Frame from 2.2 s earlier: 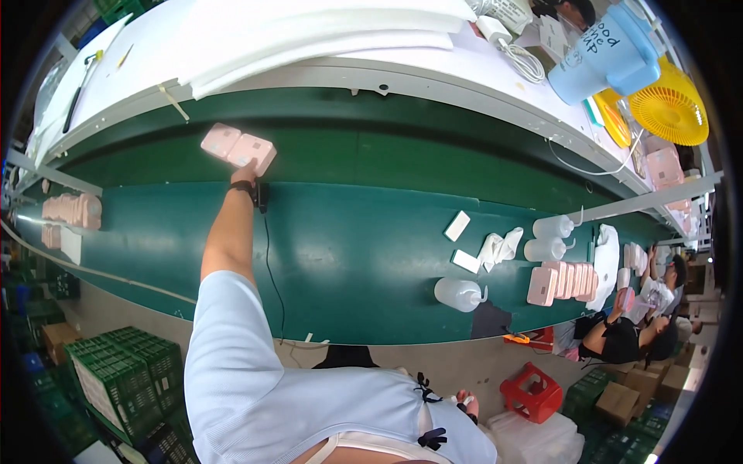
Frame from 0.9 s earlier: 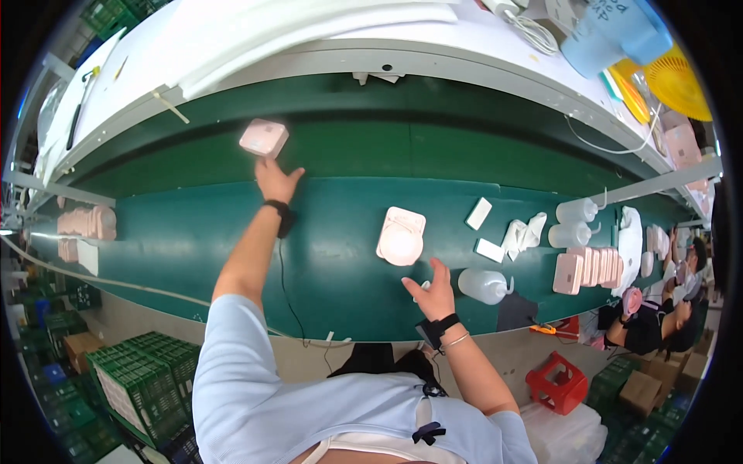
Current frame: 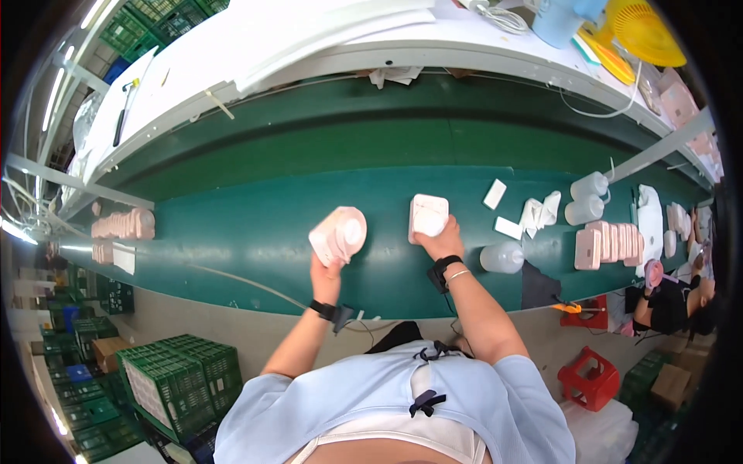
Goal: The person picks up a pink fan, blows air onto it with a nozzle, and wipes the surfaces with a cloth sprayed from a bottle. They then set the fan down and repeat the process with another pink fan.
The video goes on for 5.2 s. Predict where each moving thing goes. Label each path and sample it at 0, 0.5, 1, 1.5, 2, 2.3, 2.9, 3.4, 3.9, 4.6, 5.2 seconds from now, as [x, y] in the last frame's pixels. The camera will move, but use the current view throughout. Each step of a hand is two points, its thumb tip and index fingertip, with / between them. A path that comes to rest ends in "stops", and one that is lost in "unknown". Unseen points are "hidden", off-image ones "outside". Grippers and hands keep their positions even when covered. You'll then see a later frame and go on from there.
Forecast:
pink fan: [428, 217] [449, 270] [499, 301] [529, 315] [530, 324] [506, 338] [402, 376] [391, 392] [386, 374] [442, 370] [514, 350]
pink fan: [338, 235] [386, 275] [392, 282] stops
orange air blow gun: [567, 307] [567, 307] [567, 307] [567, 307] [560, 300] [566, 297] [511, 346] [495, 356] [508, 339] [542, 319] [553, 297]
white wiping cloth: [463, 294] [474, 315] [528, 334] [559, 325] [544, 321] hidden hidden hidden hidden hidden hidden
left hand: [337, 256]/[328, 243] [391, 301]/[373, 280] [468, 331]/[451, 284] [522, 338]/[523, 309] [520, 345]/[519, 314] [502, 349]/[497, 326] [406, 388]/[392, 376] [389, 403]/[387, 384] [387, 391]/[380, 376] [435, 393]/[453, 388] [504, 376]/[520, 378]
right hand: [417, 233]/[447, 216] [489, 267]/[458, 280] [547, 296]/[497, 291] [560, 292]/[531, 313] [547, 300]/[543, 303] [558, 297]/[556, 295] [513, 349]/[517, 334] [499, 358]/[500, 340] [511, 346]/[511, 330] [538, 329]/[536, 317] [540, 299]/[543, 295]

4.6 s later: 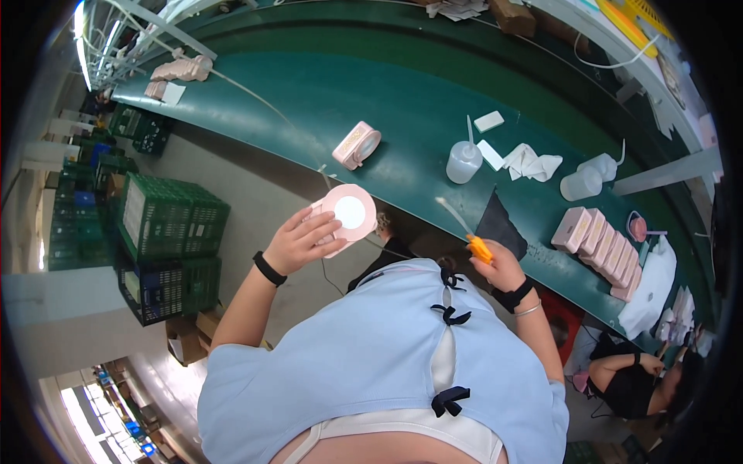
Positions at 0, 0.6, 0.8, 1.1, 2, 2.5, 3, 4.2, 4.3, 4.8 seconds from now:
pink fan: [344, 217] [433, 231] [451, 229] [483, 235] [414, 205] [389, 180] [378, 175] [365, 143] [351, 145] [354, 167]
orange air blow gun: [478, 247] [515, 268] [508, 268] stops
white wiping cloth: hidden hidden hidden [497, 293] [465, 246] [425, 181] [413, 182] [477, 246] [469, 241] [406, 212]
left hand: [326, 238]/[343, 240] [392, 248]/[403, 253] [402, 246]/[413, 252] [422, 244]/[434, 256] [412, 199]/[438, 172] [406, 194]/[415, 159] [399, 190]/[405, 153] [398, 184]/[395, 134] [395, 188]/[393, 145] [400, 202]/[422, 152]
right hand: [471, 261]/[476, 249] [502, 262]/[507, 263] [497, 265]/[500, 266] [502, 269]/[497, 271] [453, 207]/[452, 179] [442, 198]/[443, 178] [425, 193]/[420, 173] [491, 238]/[498, 229] [480, 233]/[488, 223] [415, 217]/[409, 208]

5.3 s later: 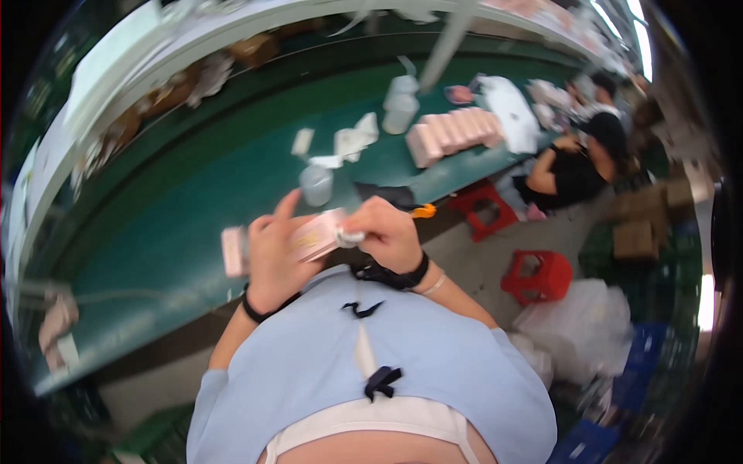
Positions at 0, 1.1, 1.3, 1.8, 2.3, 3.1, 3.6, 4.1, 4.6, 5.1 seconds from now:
pink fan: [316, 235] [379, 177] [432, 149] [404, 150] stops
pink fan: [234, 252] [234, 252] [234, 252] [234, 252] [235, 245] [296, 233] [281, 261] [277, 237] [266, 243] [289, 242]
white wiping cloth: [349, 237] [393, 240] [417, 223] [396, 179] [398, 214] [277, 225] [337, 224] [294, 200] [337, 257] [314, 219]
left hand: [323, 251]/[301, 193] [347, 201]/[342, 180] [345, 218]/[342, 197] [298, 267]/[286, 251] [242, 249]/[210, 243] [307, 267]/[288, 243] [259, 266]/[259, 221] [250, 232]/[278, 211] [235, 234]/[273, 208] [270, 229]/[323, 226]
right hand: [355, 237]/[349, 235] [380, 219]/[380, 193] [408, 196]/[410, 175] [412, 164]/[398, 156] [408, 192]/[396, 192] [311, 263]/[288, 272] [342, 203]/[328, 196] [287, 259]/[264, 242] [335, 248]/[321, 239] [300, 199]/[282, 198]

